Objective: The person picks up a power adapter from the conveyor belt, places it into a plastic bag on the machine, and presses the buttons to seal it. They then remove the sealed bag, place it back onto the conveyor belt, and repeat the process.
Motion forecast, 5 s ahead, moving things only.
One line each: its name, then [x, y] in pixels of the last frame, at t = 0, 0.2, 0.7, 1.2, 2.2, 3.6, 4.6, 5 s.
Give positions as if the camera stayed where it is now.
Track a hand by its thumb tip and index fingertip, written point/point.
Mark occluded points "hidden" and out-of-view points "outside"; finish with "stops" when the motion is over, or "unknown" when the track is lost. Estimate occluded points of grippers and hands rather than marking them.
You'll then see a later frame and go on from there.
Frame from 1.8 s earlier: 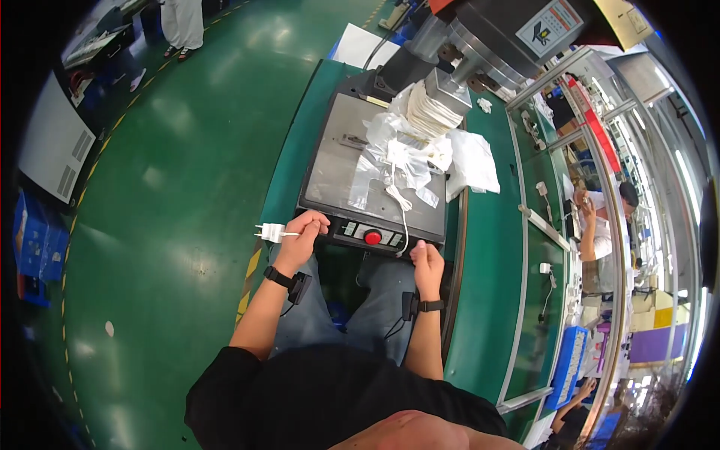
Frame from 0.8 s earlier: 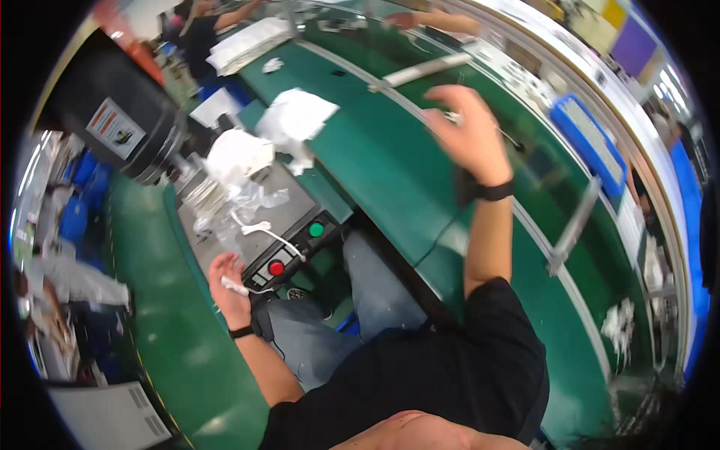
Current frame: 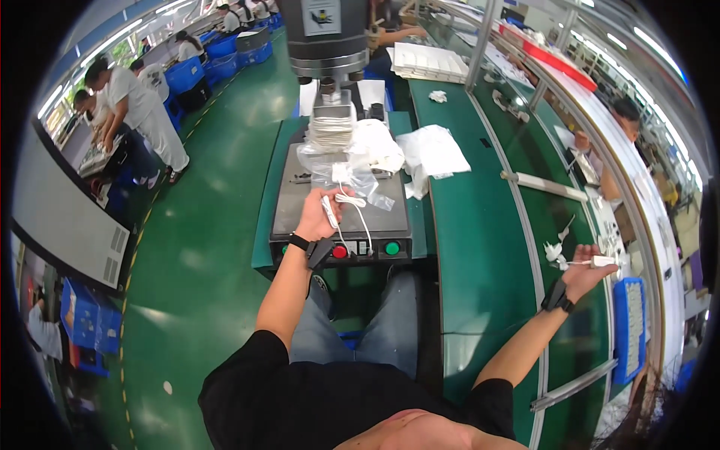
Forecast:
white power adapter bunch: [328, 210] [323, 213] [202, 292] [237, 288] [254, 262] [347, 203] [186, 309] [233, 293]
white corded power adapter: [341, 173] [331, 182] [176, 245] hidden hidden hidden hidden hidden
white corded power adapter: [603, 261] [561, 217] [359, 171] [344, 179] [349, 185] [351, 167] hidden hidden
white corded power adapter: [554, 252] [554, 252] [554, 252] [554, 252] [554, 252] [627, 275] [348, 167] [344, 168]
left hand: [329, 190]/[343, 193] [321, 189]/[332, 188] [222, 248]/[225, 240] [271, 274]/[275, 263] [292, 250]/[298, 252] [345, 180]/[358, 176] [191, 289]/[198, 276] [258, 266]/[268, 260]
right hand: [606, 259]/[600, 249] [562, 227]/[551, 214] [362, 181]/[362, 181] [347, 189]/[353, 172] [345, 280]/[355, 271] [612, 276]/[614, 265] [349, 178]/[355, 165] [349, 193]/[355, 171]

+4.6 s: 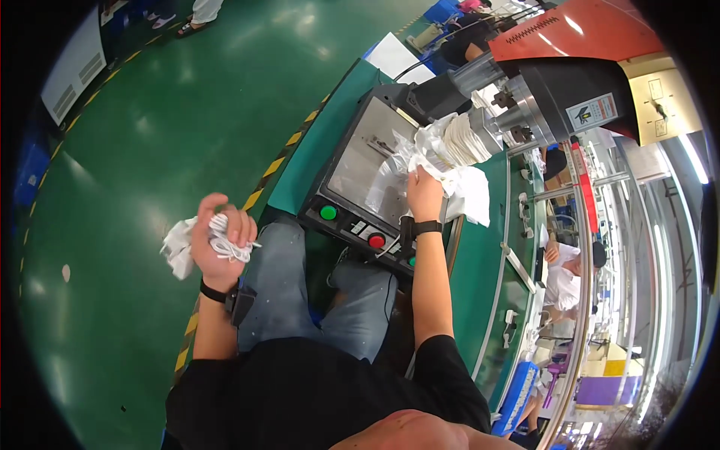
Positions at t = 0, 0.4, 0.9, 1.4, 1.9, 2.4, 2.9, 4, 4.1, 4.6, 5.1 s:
white power adapter bunch: [183, 245] [240, 233] [268, 217] [270, 221] [269, 221] [318, 201] [338, 176] [363, 216] [354, 215] [197, 266] [244, 216]
white corded power adapter: [417, 164] [417, 164] [414, 167] [414, 167] [414, 167] [414, 167] [414, 167] [401, 200] [398, 191] hidden hidden
white corded power adapter: [510, 317] [510, 317] [510, 317] [510, 317] [510, 317] [510, 317] [498, 343] [536, 309] [504, 276] [416, 166] [415, 164]
left hand: [202, 216]/[226, 203] [293, 216]/[306, 214] [327, 211]/[331, 215] [328, 212]/[331, 215] [327, 208]/[330, 213] [375, 197]/[380, 195] [386, 178]/[388, 170] [389, 197]/[400, 196] [385, 198]/[398, 188] [227, 211]/[237, 198] [282, 201]/[283, 219]
right hand: [412, 174]/[421, 165] [405, 187]/[418, 170] [407, 256]/[405, 266] [401, 253]/[402, 264] [394, 258]/[396, 269] [481, 261]/[483, 267] [497, 341]/[503, 344] [529, 324]/[526, 305] [506, 294]/[498, 281] [413, 173]/[415, 171] [404, 179]/[413, 169]

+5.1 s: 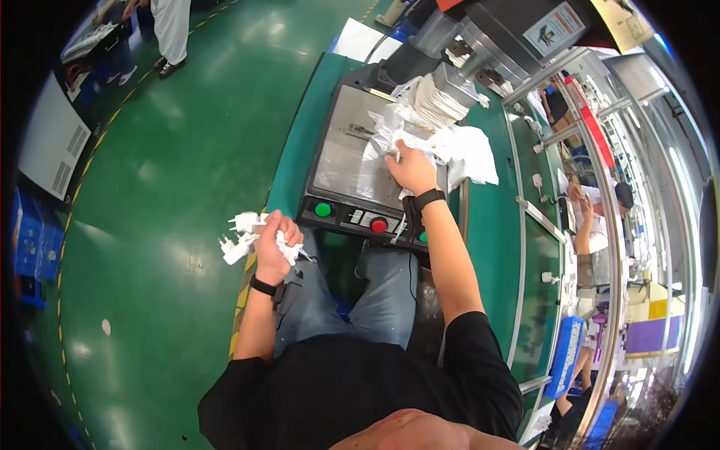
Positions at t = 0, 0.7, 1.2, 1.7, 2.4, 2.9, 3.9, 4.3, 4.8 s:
white power adapter bunch: [243, 236] [271, 228] [268, 225] [230, 235] [321, 179] [333, 171] [298, 186] [237, 247] [268, 234]
white corded power adapter: [399, 141] [406, 151] [406, 151] [406, 151] [406, 151] [406, 151] [371, 188] hidden hidden
white corded power adapter: [547, 277] [547, 277] [547, 277] [547, 277] [537, 300] [533, 303] [465, 221] [404, 145] [401, 140]
left hand: [275, 213]/[279, 229] [319, 204]/[325, 216] [314, 201]/[322, 213] [344, 224]/[342, 225] [366, 172]/[367, 164] [378, 167]/[379, 166] [338, 187]/[355, 169] [248, 229]/[274, 215] [313, 212]/[323, 216]
right hand: [393, 159]/[401, 145] [413, 232]/[413, 247] [404, 236]/[407, 249] [440, 245]/[450, 261] [534, 302]/[545, 304] [532, 301]/[542, 303] [469, 232]/[464, 229] [400, 157]/[405, 147] [400, 170]/[409, 150]

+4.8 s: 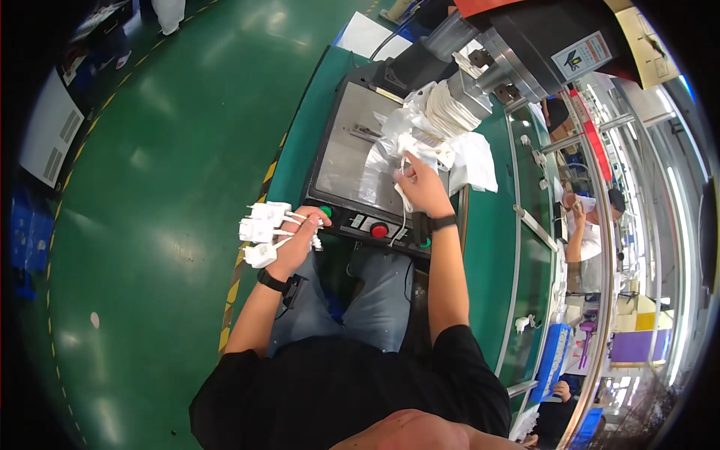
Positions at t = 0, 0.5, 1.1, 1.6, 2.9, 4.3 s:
white power adapter bunch: [262, 232] [280, 230] [311, 315] [509, 367] outside outside
white corded power adapter: [521, 324] [521, 324] [521, 324] [521, 324] [521, 324] [567, 385]
left hand: [314, 216]/[323, 219] [324, 209]/[331, 211] [323, 245]/[346, 224] [367, 222]/[398, 212] [425, 295]/[417, 305] [385, 136]/[388, 149]
right hand: [403, 175]/[414, 154] [419, 245]/[413, 248] [304, 289]/[302, 268] [475, 309]/[455, 313] outside [555, 373]/[570, 369]

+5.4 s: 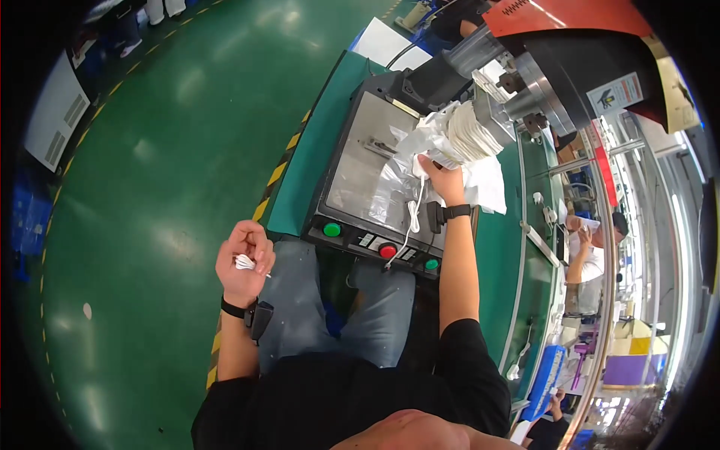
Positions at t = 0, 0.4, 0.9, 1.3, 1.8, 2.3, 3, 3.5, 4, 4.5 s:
white corded power adapter: [243, 263] [283, 237] [278, 241] [319, 262] [367, 176] [381, 178] [226, 311] [230, 261] [288, 238] [283, 233]
white corded power adapter: [421, 165] [422, 160] [423, 170] [423, 170] [423, 170] [427, 167] [136, 291] hidden hidden hidden
white corded power adapter: [513, 371] [513, 371] [513, 371] [513, 371] [513, 374] [547, 357] [445, 192] [424, 163] [436, 175] [436, 175]
left hand: [236, 235]/[257, 229] [324, 229]/[333, 230] [325, 220]/[329, 221] [357, 244]/[360, 248] [394, 165]/[391, 161] [404, 164]/[410, 176] [197, 257]/[231, 212] [241, 227]/[272, 224] [325, 216]/[342, 224] [316, 201]/[328, 201]
right hand: [423, 159]/[427, 157] [431, 176]/[435, 178] [399, 266]/[404, 262] [535, 339]/[543, 335] [514, 375]/[521, 375] [551, 357]/[553, 347] [442, 207]/[436, 206] [410, 184]/[419, 168] [443, 248]/[435, 257] [438, 296]/[438, 285]

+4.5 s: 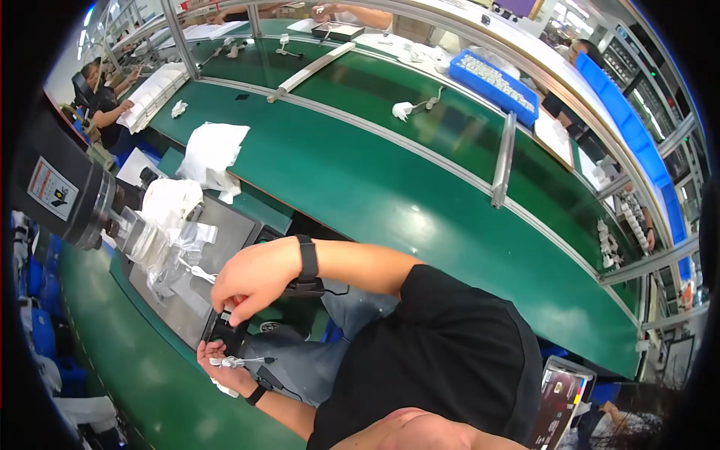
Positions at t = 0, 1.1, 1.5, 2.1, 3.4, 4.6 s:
white corded power adapter: [225, 385] [190, 309] [180, 302] [226, 443] [232, 392] [190, 335]
white corded power adapter: [169, 256] [169, 256] [173, 259] [158, 433] hidden hidden
white corded power adapter: [402, 110] [417, 86] [393, 79] [179, 249] [168, 260] [168, 260]
white corded power adapter: hidden [335, 84] [335, 84] [335, 84] [335, 84] [354, 100]
left hand: [201, 356]/[204, 341] [169, 293]/[176, 282] [165, 286]/[175, 268] [187, 412]/[170, 387] [210, 357]/[216, 349] [174, 294]/[173, 286]
right hand: [239, 321]/[240, 305] [408, 92]/[415, 86] [397, 102]/[364, 93] [188, 243]/[188, 250] [258, 305]/[259, 289] [352, 105]/[362, 97]

